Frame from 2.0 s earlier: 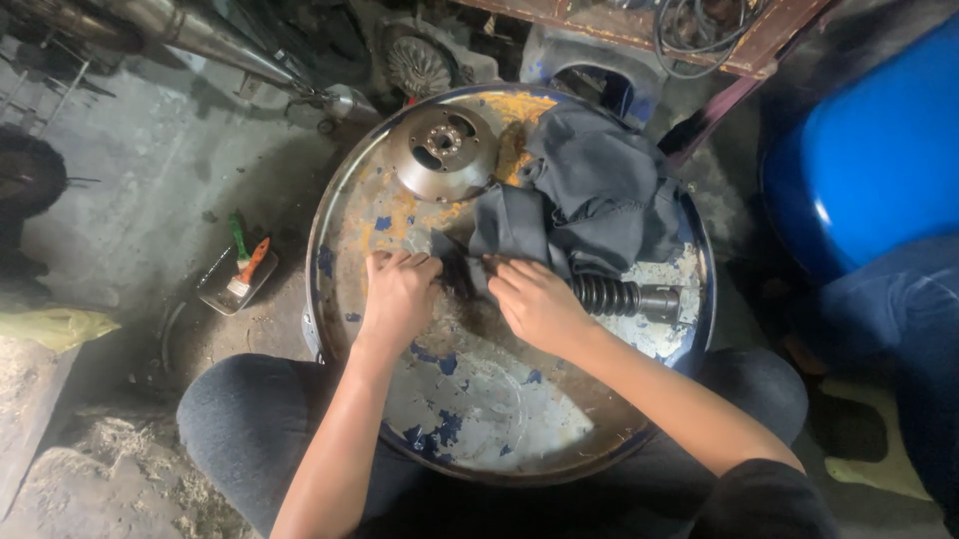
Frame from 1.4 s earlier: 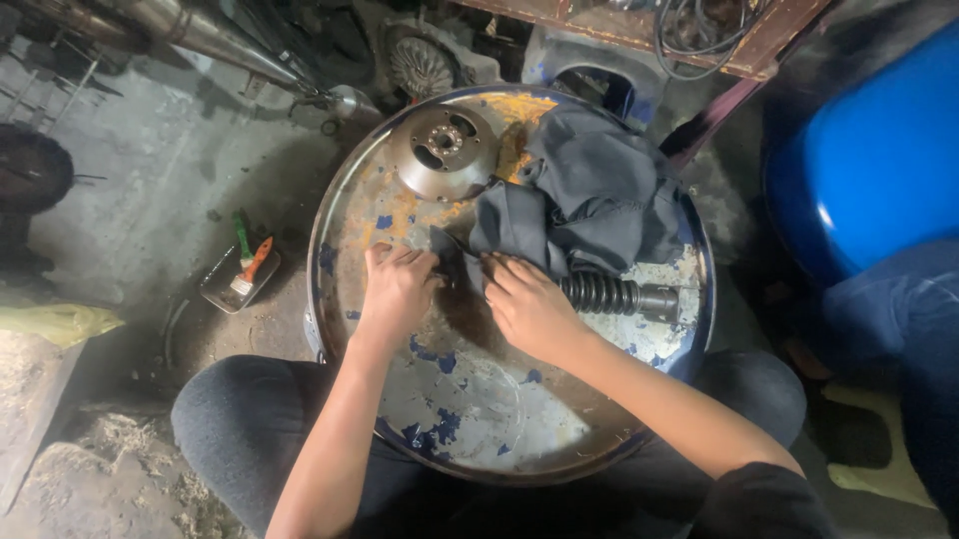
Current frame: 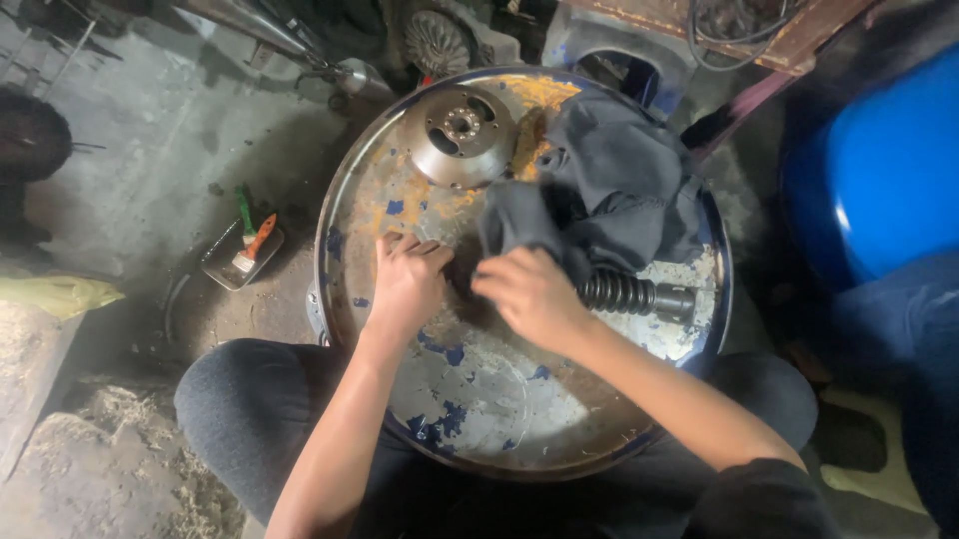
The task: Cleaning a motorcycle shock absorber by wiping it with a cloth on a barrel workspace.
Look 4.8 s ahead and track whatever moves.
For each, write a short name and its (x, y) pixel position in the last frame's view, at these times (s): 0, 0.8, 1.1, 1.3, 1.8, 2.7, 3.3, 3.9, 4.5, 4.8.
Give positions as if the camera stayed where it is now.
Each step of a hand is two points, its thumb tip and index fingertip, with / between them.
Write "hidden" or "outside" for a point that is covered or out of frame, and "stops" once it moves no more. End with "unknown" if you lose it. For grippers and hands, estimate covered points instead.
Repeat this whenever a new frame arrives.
right hand: (494, 294)/(475, 288) (495, 295)/(482, 284) (510, 272)/(505, 256) (488, 297)/(483, 276) (484, 293)/(480, 271) (521, 281)/(493, 268) (500, 302)/(474, 292) (492, 293)/(479, 284) (499, 315)/(480, 310) (505, 288)/(485, 278)

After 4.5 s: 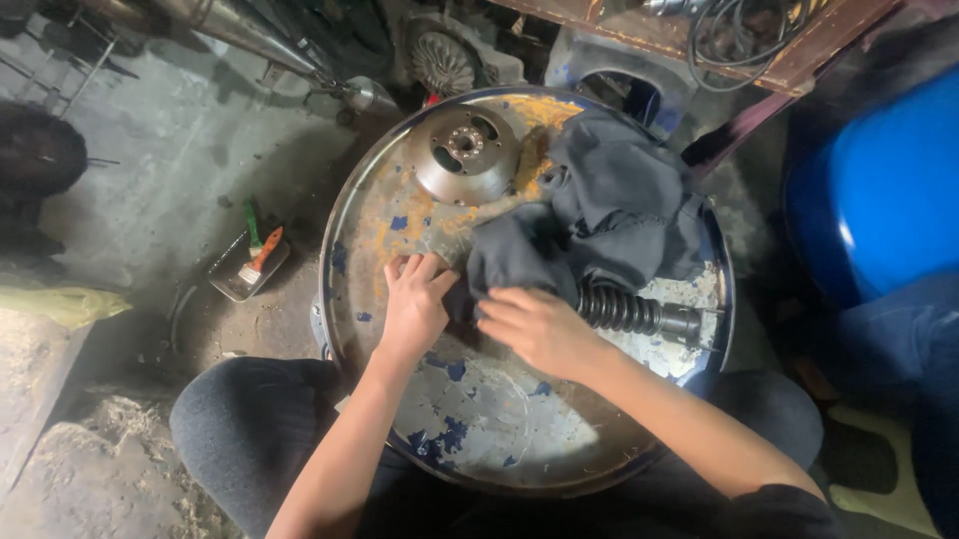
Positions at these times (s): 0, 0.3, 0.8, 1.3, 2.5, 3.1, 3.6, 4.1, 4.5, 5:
black coil-spring shock absorber: (590, 304) (600, 302) (597, 305) (602, 302) (613, 303) (603, 304) (589, 305) (596, 301) (585, 301) (601, 304)
left hand: (437, 289)/(451, 285) (447, 292)/(452, 282) (443, 291)/(451, 285) (452, 296)/(453, 283) (447, 295)/(452, 284) (446, 302)/(446, 285) (442, 291)/(451, 285) (450, 292)/(451, 283) (450, 289)/(450, 285) (458, 290)/(454, 283)
right hand: (499, 332)/(481, 327) (505, 305)/(486, 295) (505, 325)/(485, 319) (516, 310)/(498, 300) (516, 303)/(499, 301) (509, 312)/(494, 306) (499, 345)/(487, 345) (505, 323)/(492, 326) (497, 324)/(470, 321) (497, 317)/(488, 315)

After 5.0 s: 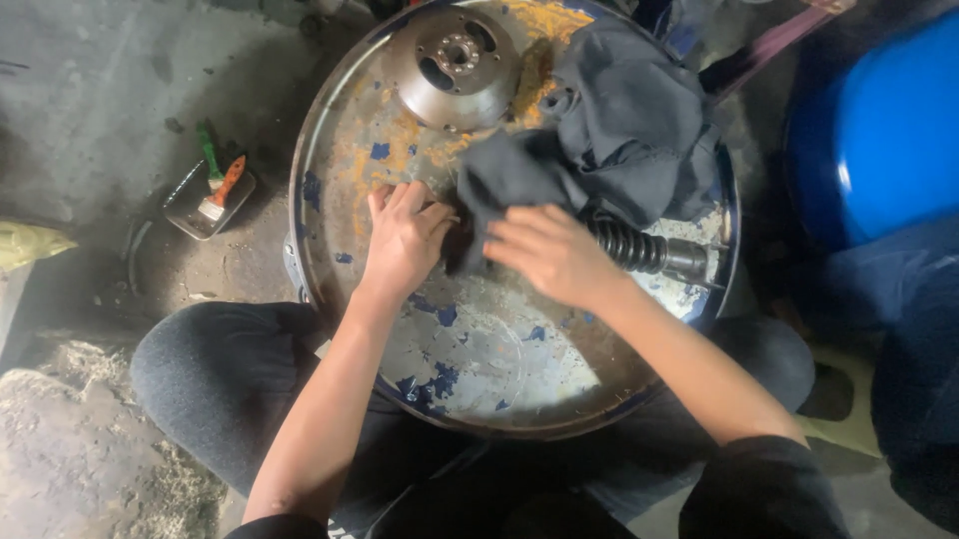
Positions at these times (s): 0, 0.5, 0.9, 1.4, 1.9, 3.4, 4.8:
black coil-spring shock absorber: (605, 243) (606, 243) (610, 243) (592, 240) (591, 243) (585, 241) (594, 239)
right hand: (496, 255)/(485, 253) (506, 246)/(496, 241) (511, 232)/(500, 229) (493, 260)/(487, 259) (496, 260)/(477, 249) (493, 276)/(483, 276) (508, 266)/(500, 266)

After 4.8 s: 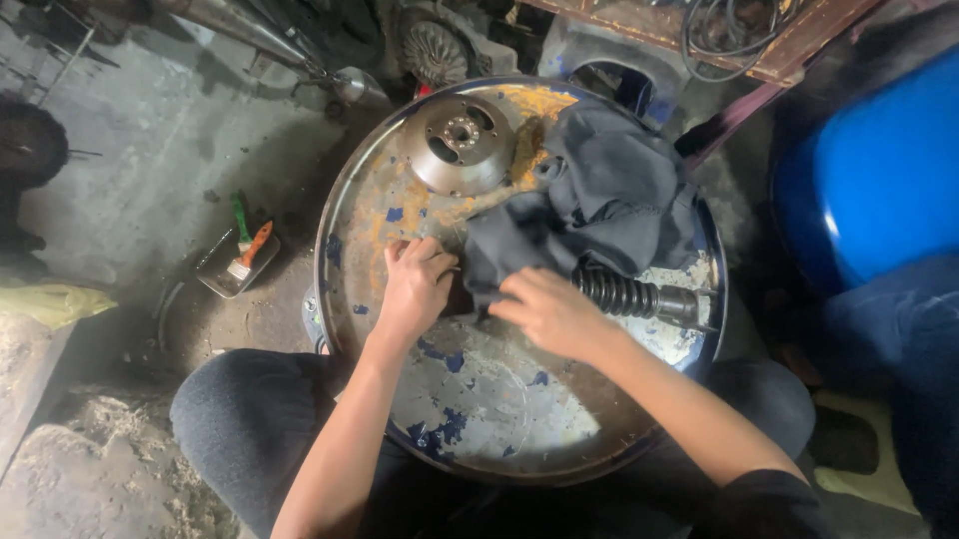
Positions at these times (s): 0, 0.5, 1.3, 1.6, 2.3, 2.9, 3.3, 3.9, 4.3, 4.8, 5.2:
black coil-spring shock absorber: (587, 287) (595, 289) (583, 292) (557, 286) (588, 289) (582, 290) (600, 291) (558, 288) (576, 292) stops
right hand: (509, 313)/(502, 314) (509, 295)/(495, 292) (500, 331)/(485, 326) (572, 251)/(551, 225) (518, 307)/(494, 302) (496, 344)/(481, 335) (519, 280)/(498, 276) (556, 244)/(537, 226) (500, 325)/(489, 315) (505, 339)/(490, 335) (555, 284)/(529, 260)

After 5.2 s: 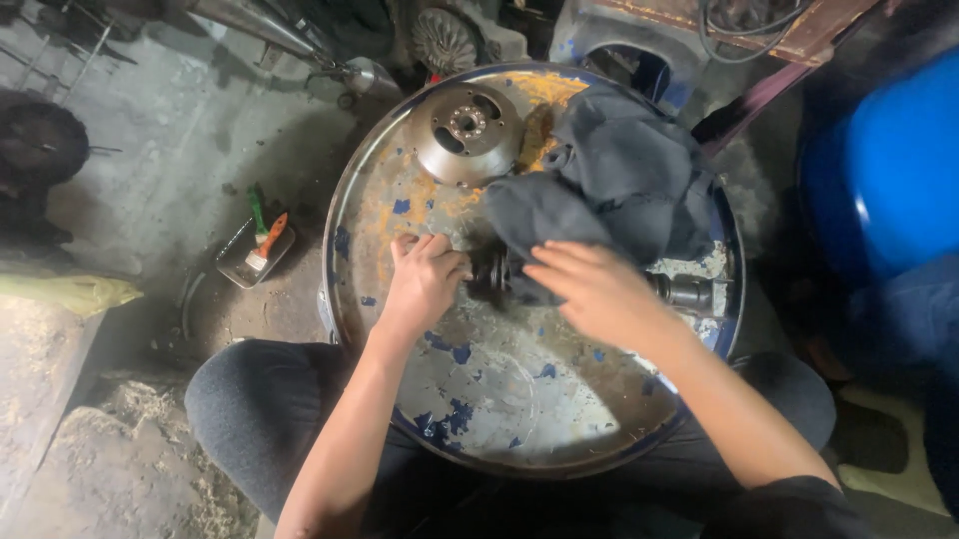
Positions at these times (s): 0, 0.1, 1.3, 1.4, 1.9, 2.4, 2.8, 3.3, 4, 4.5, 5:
black coil-spring shock absorber: (590, 283) (614, 283) (564, 290) (591, 289) (618, 291) (641, 293) (584, 288) (602, 288) (609, 287) stops
left hand: (470, 277)/(457, 267) (468, 275)/(456, 267) (465, 288)/(459, 283) (462, 288)/(460, 286) (458, 288)/(450, 292) (467, 289)/(463, 291) (461, 286)/(455, 295) (460, 285)/(456, 289) stops
right hand: (560, 277)/(534, 253) (541, 324)/(519, 264) (544, 271)/(529, 259) (533, 266)/(519, 249) (522, 295)/(505, 268) (548, 284)/(523, 268) (574, 218)/(562, 207) (498, 310)/(488, 271) (512, 356)/(502, 293) (505, 302)/(505, 265) (498, 295)/(501, 260)

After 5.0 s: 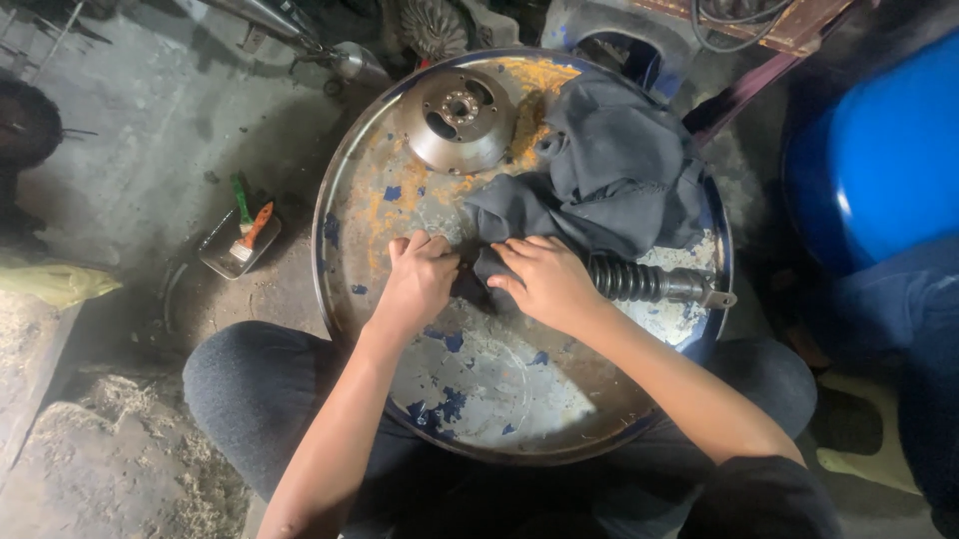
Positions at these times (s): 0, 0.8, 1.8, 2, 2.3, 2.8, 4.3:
right hand: (492, 282)/(495, 247) (495, 282)/(495, 251) (489, 295)/(494, 246) (494, 272)/(501, 252) (489, 291)/(495, 249) (489, 271)/(511, 261) (495, 272)/(502, 250)

